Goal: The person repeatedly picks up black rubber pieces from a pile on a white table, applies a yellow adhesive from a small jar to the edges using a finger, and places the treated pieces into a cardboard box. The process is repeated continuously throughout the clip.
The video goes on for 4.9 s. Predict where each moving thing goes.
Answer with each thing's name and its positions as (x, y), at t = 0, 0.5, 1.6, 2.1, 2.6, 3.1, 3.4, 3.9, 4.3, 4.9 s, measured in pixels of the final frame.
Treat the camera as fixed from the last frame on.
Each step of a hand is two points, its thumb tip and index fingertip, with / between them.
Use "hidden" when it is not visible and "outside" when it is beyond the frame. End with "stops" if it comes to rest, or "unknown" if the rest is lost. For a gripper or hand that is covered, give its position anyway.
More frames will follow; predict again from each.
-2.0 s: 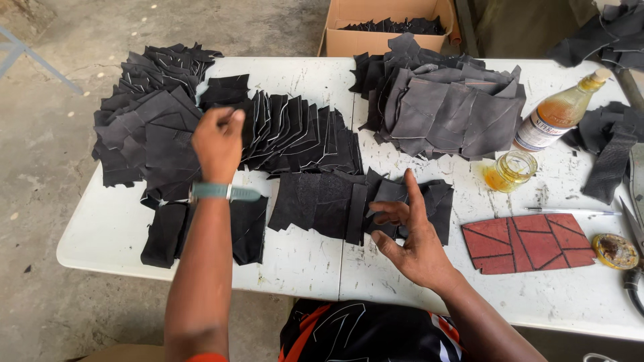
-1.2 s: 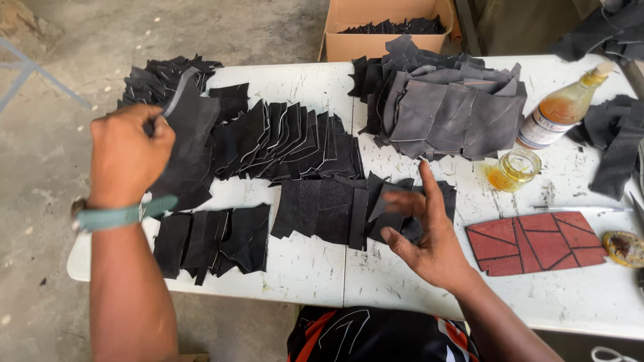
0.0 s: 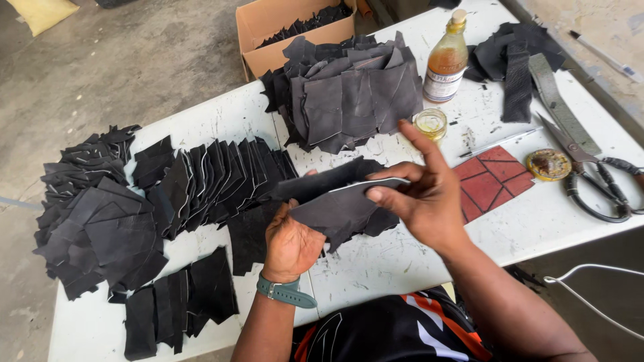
bunch of long black rubber pieces: (342, 206) (345, 210) (347, 217) (347, 218) (368, 212) (369, 221) (371, 216) (366, 217) (368, 227) (368, 220)
left hand: (291, 202)/(308, 178) (297, 211)/(313, 195) (339, 217)/(335, 209) (345, 225)/(329, 229) (361, 215)/(350, 218) (363, 219)/(353, 224) (364, 219)/(354, 220) (368, 218)/(353, 225) (358, 220)/(352, 230) (368, 222)/(353, 225)
right hand: (375, 193)/(406, 125) (368, 192)/(396, 130) (376, 209)/(381, 154) (445, 156)/(424, 129) (472, 165)/(454, 125) (431, 237)/(413, 179) (415, 259)/(390, 208) (399, 280)/(377, 236) (412, 241)/(410, 183) (398, 278)/(380, 226)

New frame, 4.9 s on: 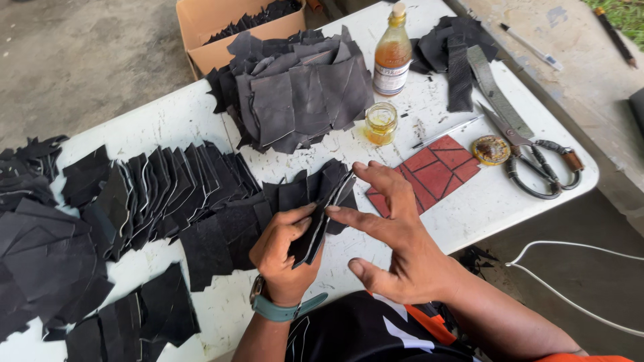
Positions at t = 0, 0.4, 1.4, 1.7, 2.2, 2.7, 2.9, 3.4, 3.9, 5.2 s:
bunch of long black rubber pieces: (322, 219) (324, 215) (314, 226) (309, 229) (311, 221) (312, 219) (314, 218) (314, 223) (317, 215) (310, 231)
left hand: (321, 221)/(306, 227) (321, 224)/(305, 226) (302, 226)/(293, 237) (300, 228)/(286, 239) (303, 226)/(292, 233) (303, 222)/(289, 231) (302, 223)/(291, 227) (309, 227)/(295, 231) (308, 223)/(296, 230) (296, 228)/(289, 243)
right hand: (354, 276)/(332, 225) (339, 300)/(319, 258) (385, 181)/(379, 136) (406, 143)/(382, 121) (407, 131)/(376, 125) (413, 156)/(381, 130) (399, 216)/(375, 160) (374, 248)/(347, 193) (349, 283)/(315, 238) (370, 227)/(355, 167)

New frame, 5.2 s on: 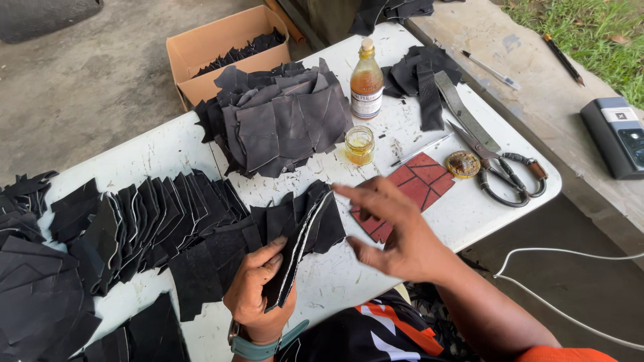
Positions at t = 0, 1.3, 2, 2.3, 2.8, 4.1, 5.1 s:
bunch of long black rubber pieces: (297, 249) (302, 232) (301, 248) (303, 255) (306, 256) (306, 232) (166, 358)
left hand: (283, 248)/(276, 263) (296, 243)/(288, 241) (286, 251)/(282, 261) (292, 255)/(287, 264) (291, 260)/(286, 266) (295, 247)/(283, 255) (172, 326)/(168, 317)
right hand: (353, 242)/(335, 185) (323, 296)/(291, 274) (338, 263)/(309, 239) (349, 249)/(328, 220) (365, 233)/(352, 196) (323, 301)/(290, 273) (337, 228)/(345, 161)

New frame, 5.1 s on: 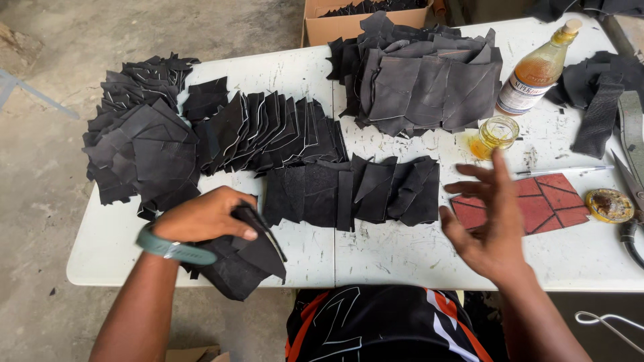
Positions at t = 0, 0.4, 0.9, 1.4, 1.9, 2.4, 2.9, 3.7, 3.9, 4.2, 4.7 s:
bunch of long black rubber pieces: (247, 256) (290, 219) (287, 215) stops
bunch of black rubber patchwork pieces: (220, 133) (220, 133) (220, 133) (219, 137) (218, 133) (284, 148) (401, 170) (414, 192) (418, 197) (415, 183) (430, 196)
left hand: (256, 234)/(253, 225) (313, 203)/(315, 183) (291, 184)/(280, 171) (245, 114)/(231, 121) (220, 120)/(224, 107) (247, 127)/(268, 107) (383, 169)/(382, 149) (401, 187)/(388, 169) (410, 196)/(396, 171) (403, 191)/(390, 189) (416, 196)/(407, 193)
right hand: (441, 214)/(493, 150) (396, 230)/(416, 169) (397, 226)/(415, 165) (387, 223)/(401, 162) (391, 219)/(404, 159) (370, 199)/(418, 115) (413, 171)/(470, 108) (439, 187)/(479, 127) (444, 188)/(480, 134) (498, 164)/(510, 123) (512, 155)/(482, 135)

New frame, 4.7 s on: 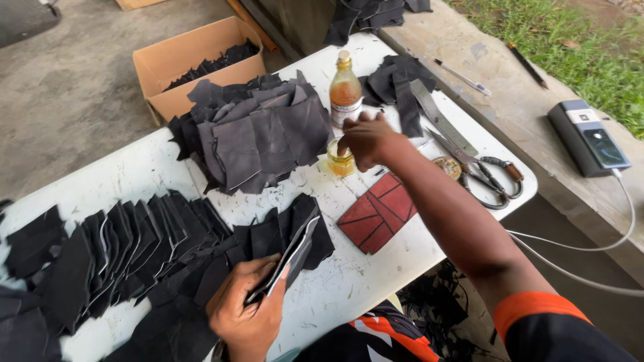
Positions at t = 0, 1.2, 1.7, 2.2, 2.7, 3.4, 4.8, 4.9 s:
bunch of black rubber patchwork pieces: (290, 258) (300, 253) (296, 252) (293, 260) (294, 259) (274, 253) (291, 257) (291, 256)
left hand: (284, 259)/(272, 261) (292, 254)/(283, 271) (287, 260)/(277, 274) (277, 265)/(274, 281) (276, 267)/(275, 283) (265, 261)/(256, 280) (285, 260)/(270, 277) (284, 260)/(270, 276)
right hand: (370, 165)/(341, 155) (346, 278)/(313, 247) (345, 302)/(304, 290) (340, 280)/(299, 260) (347, 252)/(317, 219) (370, 176)/(345, 158) (344, 280)/(311, 235) (342, 285)/(309, 240)

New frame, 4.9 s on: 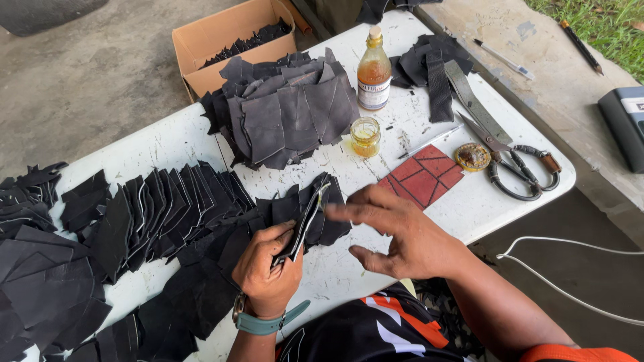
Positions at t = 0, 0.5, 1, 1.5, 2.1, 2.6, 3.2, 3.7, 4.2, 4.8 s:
bunch of black rubber patchwork pieces: (306, 221) (306, 223) (305, 218) (290, 218) (299, 212) (313, 213) (311, 219) (310, 224) (312, 225) (312, 219)
left hand: (299, 227)/(285, 240) (303, 228)/(287, 241) (303, 228)/(290, 238) (284, 224)/(273, 233) (292, 221)/(282, 229) (307, 223)/(295, 232) (303, 231)/(292, 238) (304, 229)/(289, 246) (295, 233)/(291, 245) (298, 228)/(290, 244)
right hand: (354, 253)/(323, 206) (348, 247)/(322, 203) (338, 266)/(303, 236) (387, 152)/(367, 131) (401, 164)/(372, 141) (344, 273)/(314, 226) (342, 286)/(301, 248) (351, 244)/(324, 207) (357, 238)/(334, 201) (348, 251)/(321, 216)

